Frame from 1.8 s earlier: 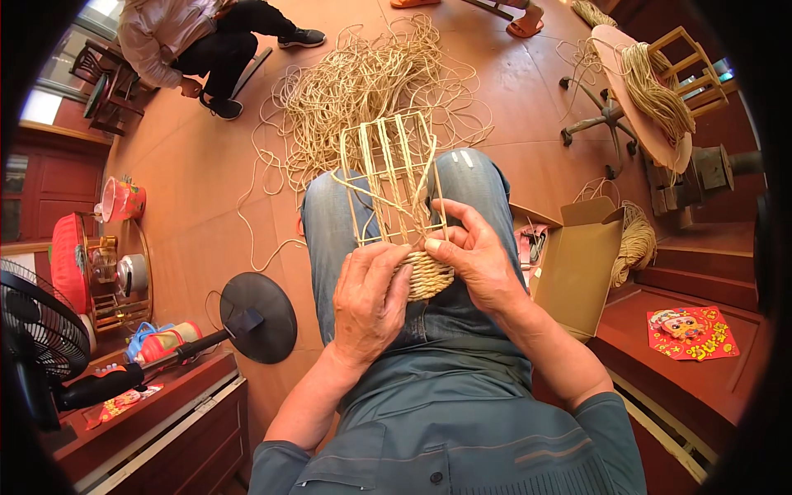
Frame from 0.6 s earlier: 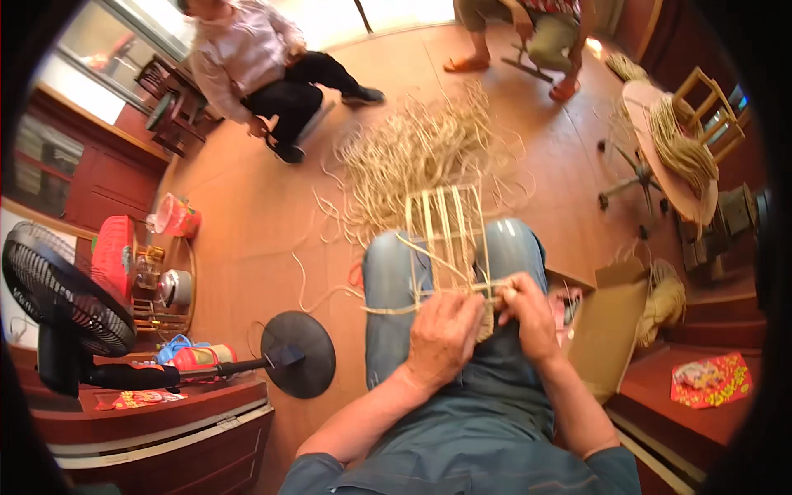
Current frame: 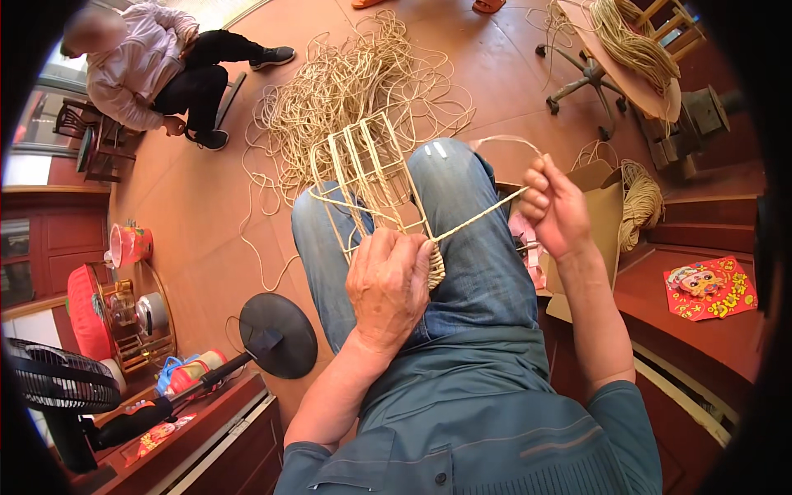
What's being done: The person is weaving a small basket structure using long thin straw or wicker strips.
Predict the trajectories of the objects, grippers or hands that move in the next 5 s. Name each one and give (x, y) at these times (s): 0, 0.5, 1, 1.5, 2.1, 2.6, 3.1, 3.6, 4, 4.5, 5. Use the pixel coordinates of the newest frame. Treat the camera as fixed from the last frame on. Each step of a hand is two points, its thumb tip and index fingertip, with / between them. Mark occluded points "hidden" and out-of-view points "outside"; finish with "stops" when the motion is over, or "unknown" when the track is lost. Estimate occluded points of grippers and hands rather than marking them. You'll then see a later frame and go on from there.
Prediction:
twisted straw weaving strand: (501, 203) (480, 208) (478, 164) (485, 175) (417, 189) (413, 182) (411, 187) (408, 197) (419, 234) (401, 271) (325, 283)
left hand: (429, 247)/(419, 245) (435, 240)/(424, 246) (438, 232)/(427, 239) (437, 243)/(427, 250) (432, 241)/(423, 244) (425, 249)/(422, 231) (422, 251)/(420, 239) (415, 258)/(409, 247) (407, 276)/(414, 259) (368, 319)/(370, 295) (213, 327)/(209, 309)
right hand: (547, 155)/(539, 167) (488, 221)/(476, 217) (454, 218)/(443, 221) (448, 230)/(446, 227) (440, 226)/(434, 222) (440, 225)/(433, 225) (435, 226)/(433, 232) (427, 227)/(423, 228) (435, 260)/(429, 228) (426, 267)/(428, 232) (429, 235)/(436, 230)

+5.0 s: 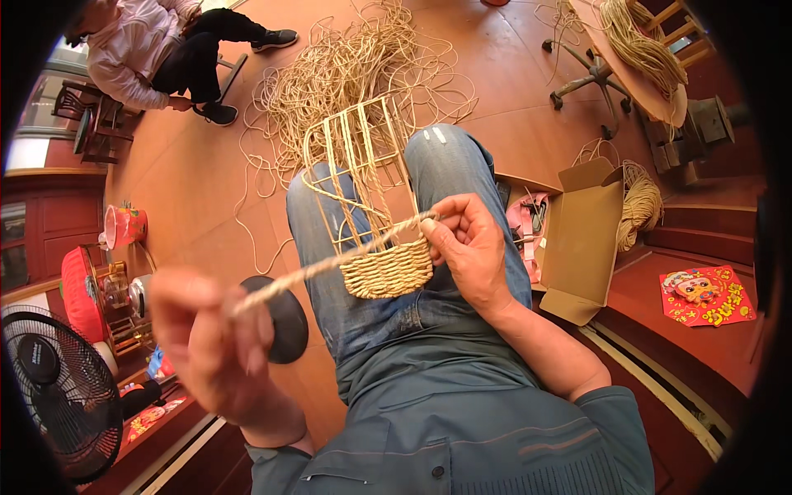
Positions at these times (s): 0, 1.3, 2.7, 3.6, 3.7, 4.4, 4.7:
twisted straw weaving strand: (316, 267) (413, 167) (417, 156) (398, 243) (367, 229) (321, 241) (342, 215)
left hand: (197, 309)/(195, 291) (401, 234)/(419, 180) (410, 240)/(415, 212) (367, 268)/(363, 264) (351, 268)/(345, 266) (318, 246)/(305, 250) (347, 183)/(337, 177)
right hand: (425, 223)/(432, 217) (420, 234)/(417, 227) (422, 243)/(424, 233) (428, 241)/(434, 234) (432, 237)/(437, 230) (420, 244)/(406, 227) (411, 249)/(402, 225)

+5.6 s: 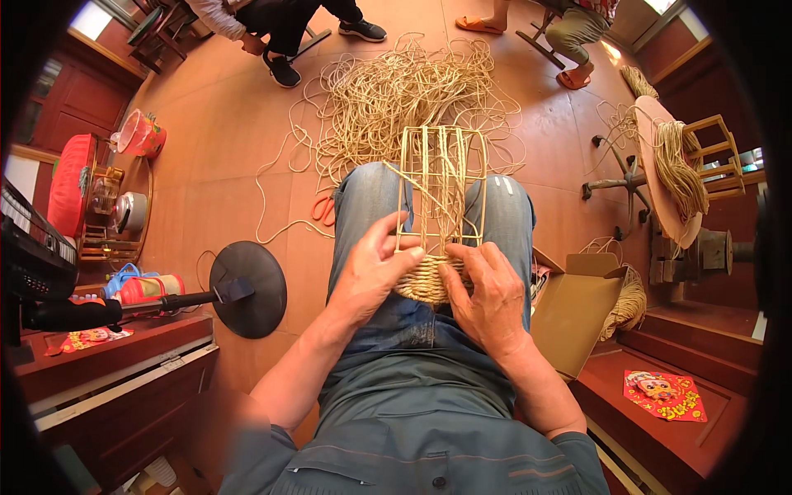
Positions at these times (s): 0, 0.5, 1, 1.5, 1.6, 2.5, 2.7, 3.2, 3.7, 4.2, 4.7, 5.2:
twisted straw weaving strand: (443, 223) (460, 207) (473, 215) (433, 235) (431, 235) (424, 234) (424, 234) (424, 234) (422, 235) (422, 235) (475, 234) (470, 234)
left hand: (417, 246)/(402, 215) (439, 248)/(422, 208) (427, 252)/(421, 209) (416, 247)/(404, 222) (412, 245)/(401, 222) (398, 245)/(386, 208) (401, 242)/(390, 197) (393, 236)/(385, 190) (385, 237)/(387, 186) (393, 241)/(391, 187) (396, 240)/(400, 184) (396, 237)/(396, 181)
right hand: (448, 268)/(454, 249) (454, 265)/(458, 253) (452, 264)/(458, 256) (449, 266)/(452, 255) (446, 267)/(448, 256) (400, 279)/(408, 245) (404, 281)/(412, 245) (403, 289)/(409, 247) (392, 290)/(402, 244) (391, 287)/(402, 241) (405, 282)/(408, 241) (410, 280)/(407, 243)

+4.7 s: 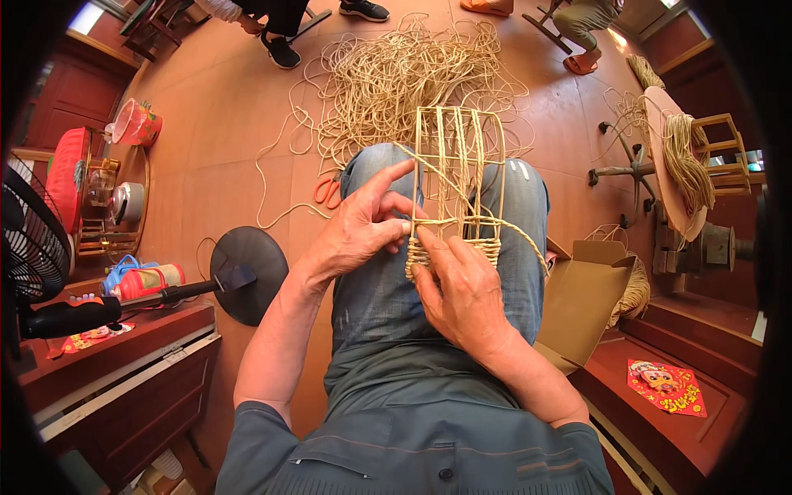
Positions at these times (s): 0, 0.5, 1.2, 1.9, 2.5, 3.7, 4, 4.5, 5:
twisted straw weaving strand: (489, 220) (484, 220) (467, 219) (456, 220) (430, 223) (508, 203) (500, 195) (456, 159) (396, 171)
left hand: (407, 226)/(410, 167) (407, 222)/(406, 164) (400, 233)/(392, 197) (393, 229)/(393, 208) (383, 220)/(385, 211) (411, 241)/(408, 236) (419, 243)/(418, 240) (408, 264)/(414, 225) (427, 264)/(423, 235)
right hand: (417, 270)/(421, 227) (422, 267)/(420, 228) (425, 260)/(425, 228) (418, 264)/(420, 235) (416, 264)/(419, 236) (471, 217)/(452, 235) (473, 200)/(450, 197) (439, 171)/(417, 164) (460, 237)/(462, 207)

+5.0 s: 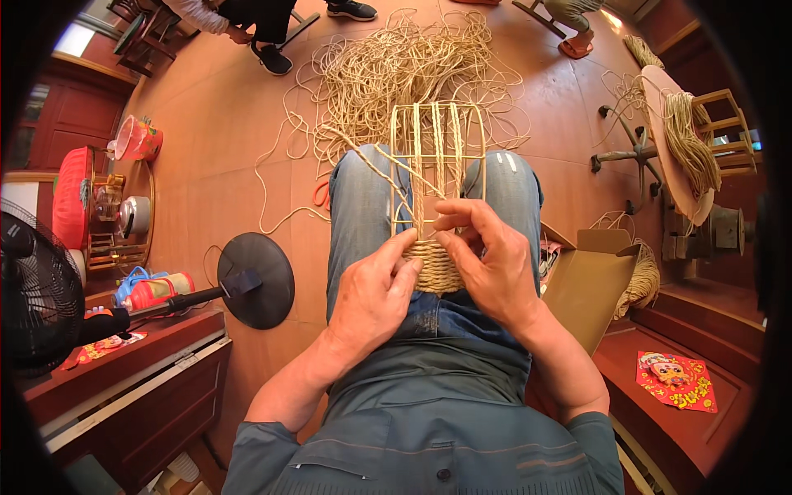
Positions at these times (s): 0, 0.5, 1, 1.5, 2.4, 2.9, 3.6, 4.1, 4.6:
twisted straw weaving strand: (377, 172) (376, 203) (384, 201) (389, 186) (410, 238) (419, 231) (464, 221) hidden hidden
left hand: (414, 263)/(409, 235) (426, 264)/(427, 245) (431, 265)/(432, 240) (426, 267)/(432, 239) (413, 261)/(419, 257) (401, 240)/(405, 238) (440, 239)/(447, 224) (458, 240)/(457, 227) (467, 249)/(472, 239)
right hand: (444, 236)/(444, 205) (440, 244)/(438, 220) (438, 241)/(442, 228) (439, 237)/(443, 229) (483, 234)/(491, 219) (461, 255)/(449, 221) (456, 249)/(452, 209) (454, 256)/(452, 207) (456, 260)/(459, 212)

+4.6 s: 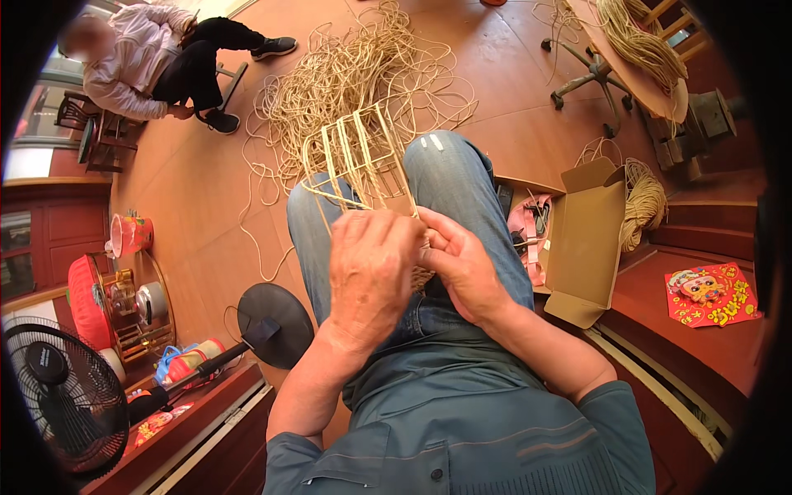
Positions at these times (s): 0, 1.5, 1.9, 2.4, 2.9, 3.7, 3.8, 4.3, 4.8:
twisted straw weaving strand: hidden (452, 214) (466, 215) (452, 193) (404, 209) (412, 219) (412, 219) (415, 231) (414, 232)
left hand: (419, 245)/(419, 234) (422, 233)/(413, 235) (428, 225)/(411, 239) (426, 223)/(410, 240) (412, 232)/(405, 234) (401, 234)/(397, 226) (400, 235)/(394, 228) (399, 236)/(398, 222) (403, 245)/(397, 234)
right hand: (418, 256)/(411, 208) (446, 209)/(430, 212) (447, 218)/(457, 201) (446, 224)/(464, 195) (436, 238)/(445, 193) (424, 243)/(420, 190) (423, 243)/(419, 189) (422, 239)/(414, 187) (422, 235)/(412, 184)

